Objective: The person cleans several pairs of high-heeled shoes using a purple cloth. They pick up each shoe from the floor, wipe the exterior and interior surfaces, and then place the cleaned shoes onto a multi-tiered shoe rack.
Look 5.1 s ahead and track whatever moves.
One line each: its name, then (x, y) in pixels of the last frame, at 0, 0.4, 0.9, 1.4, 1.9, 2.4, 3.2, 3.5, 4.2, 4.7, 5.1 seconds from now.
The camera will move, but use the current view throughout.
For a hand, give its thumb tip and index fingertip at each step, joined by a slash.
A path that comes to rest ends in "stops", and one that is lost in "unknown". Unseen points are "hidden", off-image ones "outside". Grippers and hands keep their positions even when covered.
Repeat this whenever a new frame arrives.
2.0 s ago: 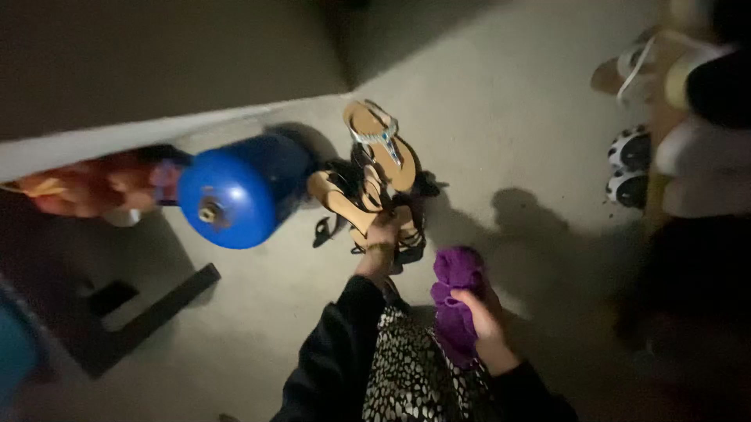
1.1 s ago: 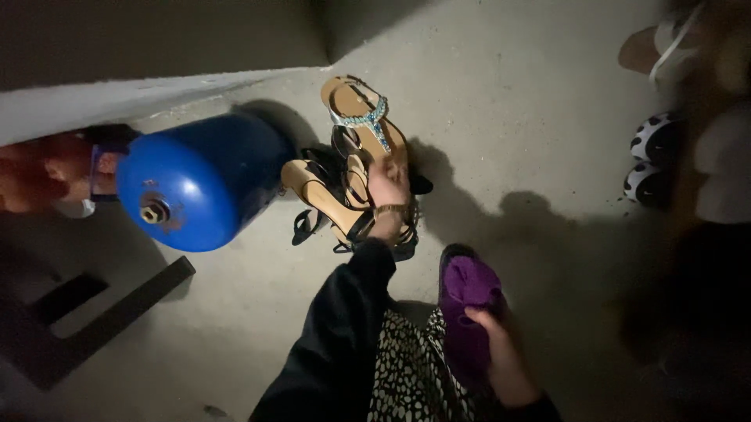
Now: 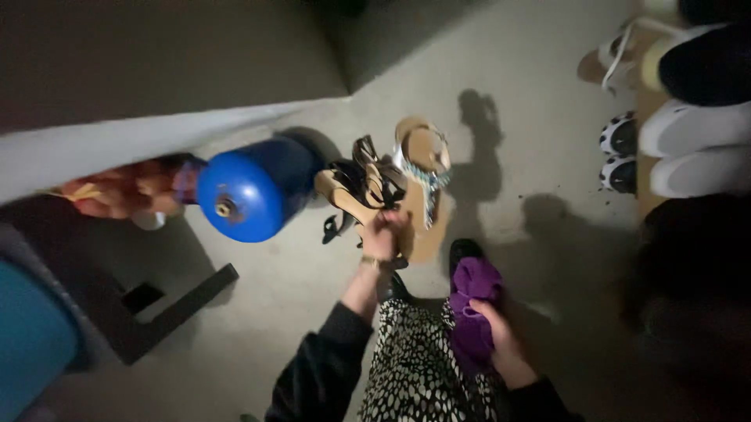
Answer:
purple cloth: (474, 307) (467, 389) outside hidden hidden hidden hidden hidden hidden hidden hidden
tan flat sandal with turquoise beads: (422, 190) (447, 261) outside hidden hidden hidden hidden hidden hidden hidden hidden
left hand: (397, 222)/(398, 220) (409, 290)/(413, 287) outside/(196, 337) unknown
right hand: (475, 304)/(468, 304) (462, 334)/(456, 314) outside unknown

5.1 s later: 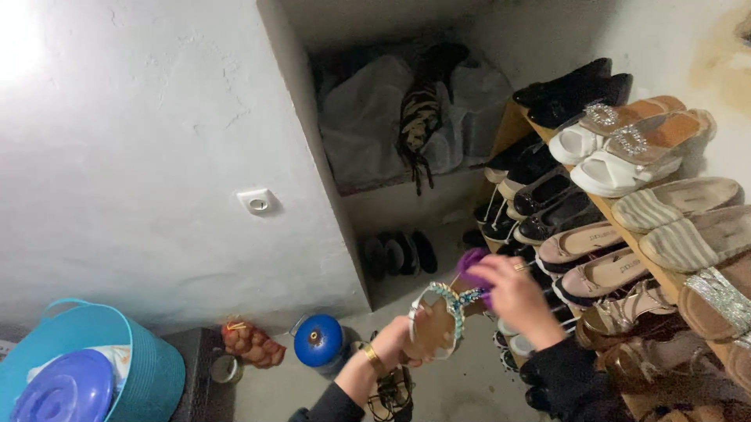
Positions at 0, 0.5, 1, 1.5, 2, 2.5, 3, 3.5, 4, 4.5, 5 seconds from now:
purple cloth: (474, 270) (489, 341) (466, 297) (432, 279) (470, 269) (481, 277) (476, 325) (465, 265) (439, 323) (446, 362) (515, 379)
tan flat sandal with turquoise beads: (444, 314) (425, 298) (422, 315) (436, 331) (424, 319) (441, 299) (435, 279) (417, 303) (413, 307) (413, 265) (447, 325)
left hand: (420, 308)/(438, 327) (365, 265)/(392, 265) (417, 300)/(406, 274) (439, 307)/(429, 279) (426, 310)/(419, 280) (436, 313)/(431, 292) (421, 294)/(392, 291) (411, 300)/(416, 285) (406, 298)/(415, 291) (413, 269)/(401, 261) (389, 273)/(401, 284)
right hand: (491, 285)/(473, 271) (472, 317)/(467, 322) (470, 289)/(480, 276) (441, 284)/(432, 267) (478, 289)/(466, 275) (485, 255)/(479, 254) (478, 297)/(480, 302) (484, 245)/(475, 248) (438, 306)/(431, 302) (443, 328)/(436, 323) (519, 336)/(499, 326)

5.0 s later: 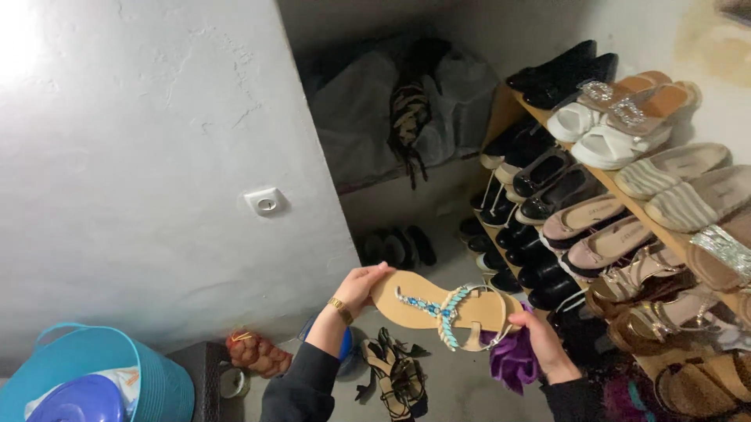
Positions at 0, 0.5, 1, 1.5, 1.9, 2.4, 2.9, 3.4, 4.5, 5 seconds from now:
purple cloth: (512, 358) (545, 360) (587, 379) outside outside (657, 410) (646, 417) (658, 417) (588, 375) (488, 329)
tan flat sandal with turquoise beads: (444, 311) (485, 312) (556, 281) (673, 295) (690, 349) outside (697, 302) (705, 292) (716, 268) hidden
left hand: (384, 264)/(397, 274) (418, 283)/(428, 291) (478, 269)/(489, 278) (572, 274)/(579, 278) (616, 263)/(615, 279) (711, 349)/(696, 327) (656, 294)/(657, 285) (664, 286)/(647, 256) (593, 313)/(594, 271) (447, 288)/(437, 259)
right hand: (513, 316)/(494, 308) (565, 299)/(531, 300) (611, 327)/(590, 325) (694, 384)/(672, 378) outside/(723, 383) (723, 375)/(706, 361) (672, 376)/(651, 361) (680, 378)/(658, 370) (596, 334)/(581, 332) (495, 288)/(485, 290)

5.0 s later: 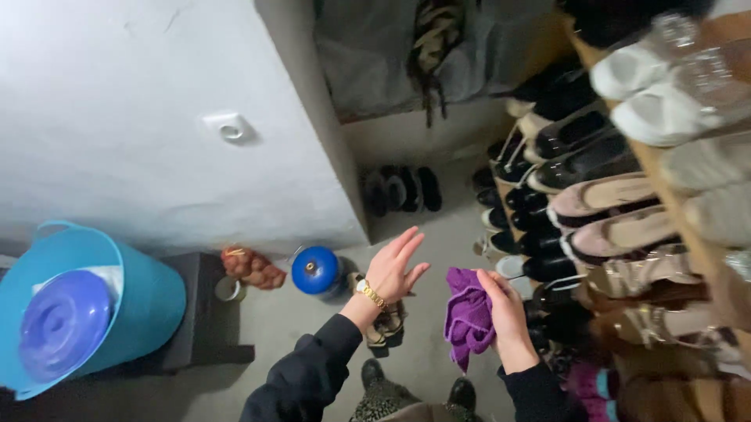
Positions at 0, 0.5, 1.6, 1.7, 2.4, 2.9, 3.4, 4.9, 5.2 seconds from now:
purple cloth: (467, 316) (409, 268) (419, 345) (420, 347) (435, 356) (436, 327) (435, 321) (391, 233) (425, 274)
black ankle-strap high heel with tan insole: (394, 335) (394, 335) (394, 335) (365, 300) (396, 299) (399, 270) (390, 253) (402, 245) (406, 240)
left hand: (428, 268)/(421, 235) (410, 279)/(395, 240) (392, 322)/(377, 309) (393, 322)/(376, 306) (420, 331)/(412, 310) (429, 301)/(416, 282) (425, 294)/(413, 270) (384, 226)/(400, 216) (394, 227)/(405, 215)
right hand: (483, 274)/(472, 275) (411, 260)/(402, 254) (422, 339)/(417, 345) (422, 339)/(420, 344) (437, 346)/(436, 353) (431, 308)/(429, 311) (435, 291)/(429, 290) (397, 245)/(388, 222) (410, 286)/(399, 286)

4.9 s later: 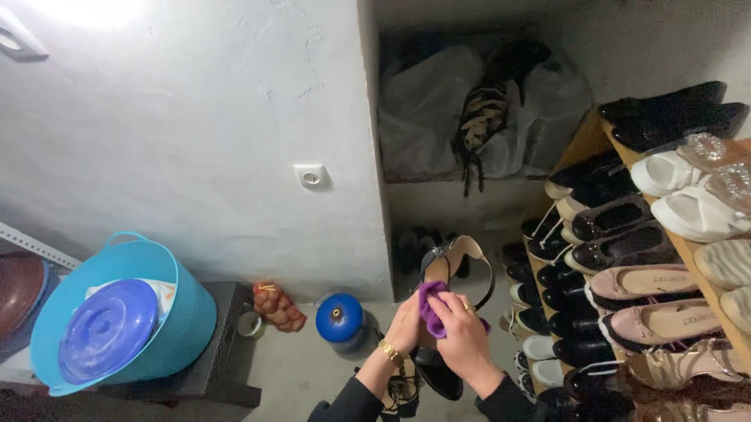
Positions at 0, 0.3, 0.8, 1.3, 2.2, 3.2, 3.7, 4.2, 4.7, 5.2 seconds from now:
purple cloth: (432, 307) (461, 350) (473, 316) (463, 349) (478, 334) (530, 339) (528, 288) (451, 316) (480, 291) (472, 333)
black ankle-strap high heel with tan insole: (439, 316) (443, 314) (433, 311) (423, 305) (413, 296) (455, 305) (452, 304) (455, 295) (444, 312) (441, 322)
left hand: (423, 296)/(437, 286) (434, 300)/(443, 287) (425, 290)/(432, 275) (411, 283)/(420, 273) (392, 278)/(407, 277) (409, 309)/(375, 269) (415, 302)/(419, 290) (425, 300)/(430, 294) (441, 326)/(431, 301) (426, 283)/(420, 258)
right hand: (437, 320)/(430, 296) (446, 361)/(435, 359) (471, 334)/(461, 324) (475, 370)/(460, 347) (486, 352)/(476, 345) (523, 306)/(518, 308) (523, 282)/(515, 282) (441, 332)/(445, 304) (476, 300)/(477, 283) (462, 342)/(451, 331)

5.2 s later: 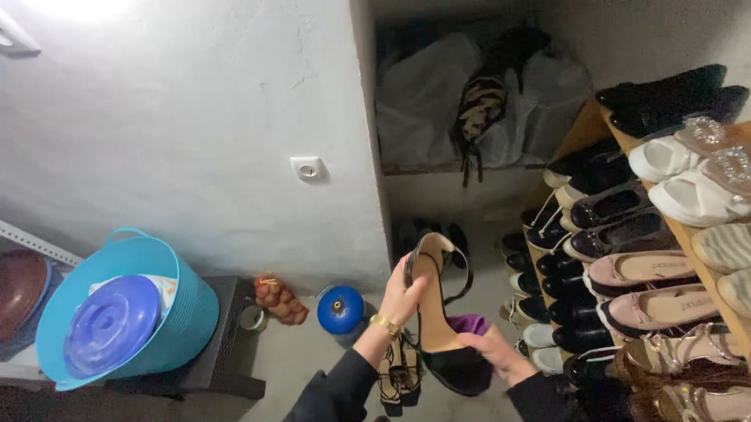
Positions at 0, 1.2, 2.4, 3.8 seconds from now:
purple cloth: (469, 327) (459, 322) (434, 311) (481, 336)
black ankle-strap high heel with tan insole: (439, 316) (410, 322) (408, 327) (423, 284)
left hand: (424, 277)/(419, 252) (416, 283)/(426, 317) (433, 287)/(434, 283) (389, 250)/(398, 247)
right hand: (459, 337)/(448, 325) (441, 312)/(444, 306) (429, 313)/(422, 297) (476, 309)/(477, 320)

